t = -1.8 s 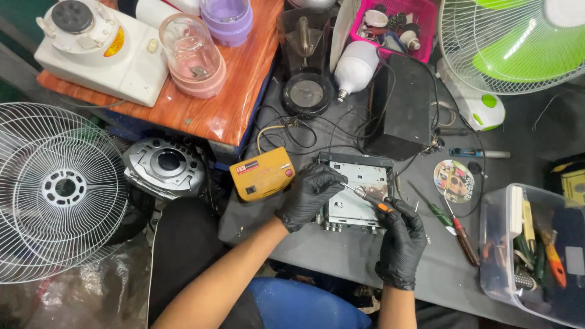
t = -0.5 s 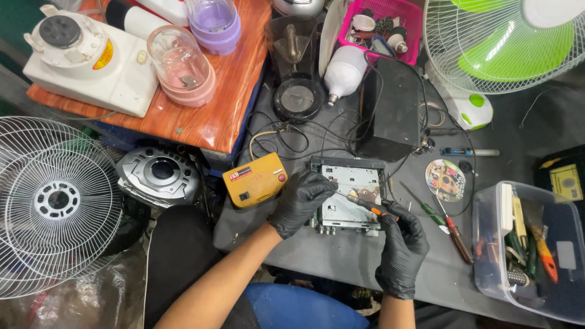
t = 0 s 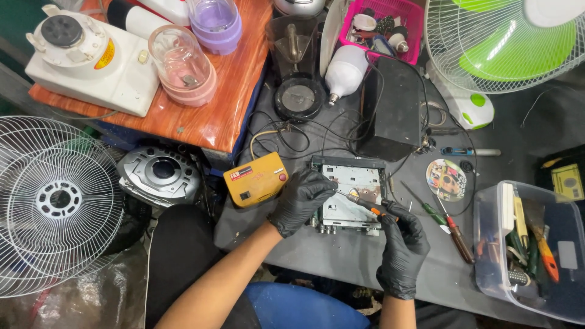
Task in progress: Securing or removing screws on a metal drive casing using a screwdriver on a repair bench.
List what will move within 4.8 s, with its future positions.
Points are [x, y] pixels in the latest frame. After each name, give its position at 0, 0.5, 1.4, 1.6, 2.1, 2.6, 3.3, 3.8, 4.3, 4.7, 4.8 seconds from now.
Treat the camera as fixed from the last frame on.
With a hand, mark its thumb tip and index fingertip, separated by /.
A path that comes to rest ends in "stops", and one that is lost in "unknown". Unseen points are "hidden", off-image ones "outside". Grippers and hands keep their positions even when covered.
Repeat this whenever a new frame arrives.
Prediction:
orange and black screwdriver: [367, 206] [366, 205] [361, 206] [359, 207] [351, 212] [354, 211] [364, 210] stops
right hand: [387, 217]/[393, 211] [386, 220]/[393, 212] [380, 220]/[381, 217] [378, 221]/[377, 216] [351, 218]/[353, 206] [355, 217]/[358, 208] [367, 216]/[375, 208] stops

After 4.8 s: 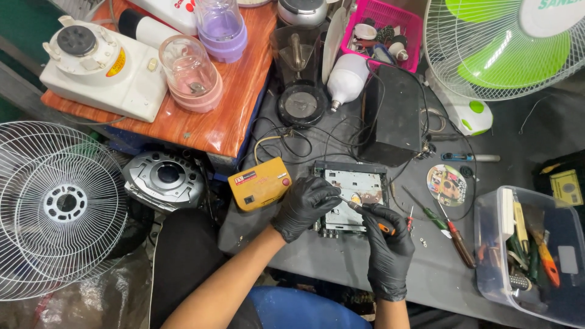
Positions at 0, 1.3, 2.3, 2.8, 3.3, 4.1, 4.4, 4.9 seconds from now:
orange and black screwdriver: [367, 215] [364, 215] [361, 215] [361, 216] [366, 213] [370, 184] [365, 184] [364, 185]
left hand: [341, 199]/[337, 191] [335, 196]/[338, 191] [334, 196]/[337, 196] [335, 198]/[340, 190] [339, 197]/[336, 180] [334, 194]/[322, 163] [334, 192]/[323, 163] [334, 187]/[321, 162]
right hand: [367, 219]/[374, 213] [366, 220]/[372, 213] [362, 221]/[365, 212] [363, 221]/[367, 212] [367, 217]/[374, 209] [372, 183]/[377, 180] [372, 184]/[375, 181] [364, 180]/[372, 179]

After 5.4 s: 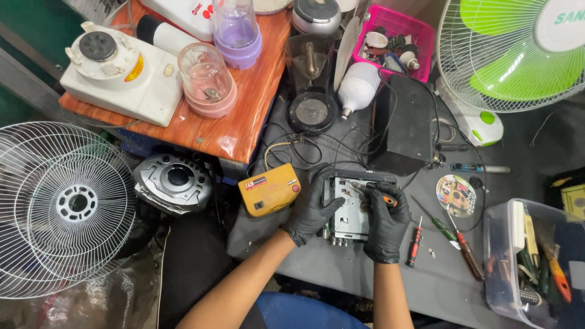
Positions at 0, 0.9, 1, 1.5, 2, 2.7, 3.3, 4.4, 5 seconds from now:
left hand: [344, 196]/[333, 170] [342, 197]/[336, 176] [343, 196]/[337, 176] [343, 196]/[339, 175] [344, 195]/[337, 175] [344, 195]/[337, 174] [344, 196]/[337, 175] [342, 196]/[341, 176] [338, 193]/[343, 178]
right hand: [372, 187]/[379, 186] [371, 186]/[378, 186] [371, 186]/[377, 187] [369, 185]/[375, 186] [364, 180]/[370, 176] [368, 176]/[374, 175] [365, 181]/[372, 179] stops

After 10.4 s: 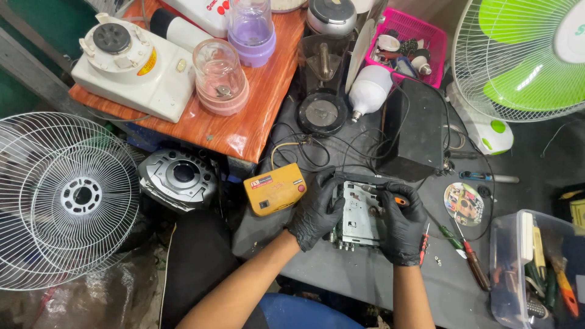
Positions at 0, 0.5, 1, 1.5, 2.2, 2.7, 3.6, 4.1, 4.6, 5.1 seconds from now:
orange and black screwdriver: [384, 195] [382, 209] [382, 211] [381, 212] [379, 213] [380, 212] [364, 264] [369, 269] [345, 271] [334, 264]
left hand: [343, 198]/[345, 177] [353, 203]/[346, 191] [350, 205]/[346, 198] [350, 202]/[347, 201] [350, 204]/[352, 196] [349, 204]/[348, 200] [328, 251]/[328, 239] [302, 241]/[307, 231] [305, 236]/[310, 227] [312, 237]/[318, 225]
right hand: [383, 185]/[388, 184] [396, 213]/[402, 208] [394, 217]/[400, 210] [391, 217]/[398, 211] [390, 217]/[396, 211] [392, 217]/[397, 210] [378, 266]/[365, 254] [374, 277]/[368, 262] [343, 280]/[341, 265] [335, 274]/[334, 258]

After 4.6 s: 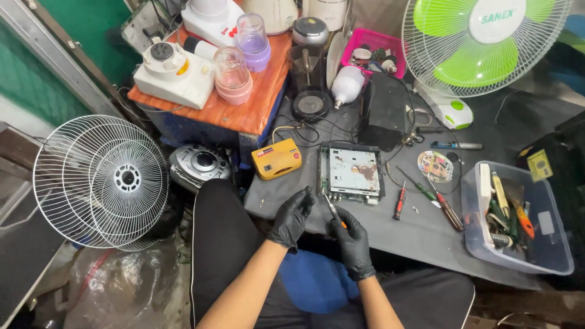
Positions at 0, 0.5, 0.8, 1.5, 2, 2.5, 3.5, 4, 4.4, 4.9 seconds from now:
left hand: [303, 193]/[307, 188] [309, 193]/[314, 185] [309, 193]/[314, 186] [313, 191]/[314, 189] [319, 191]/[319, 191] [315, 192]/[318, 190] [316, 189]/[318, 186] [316, 192]/[316, 190] [315, 189]/[315, 189] [310, 187]/[313, 187]

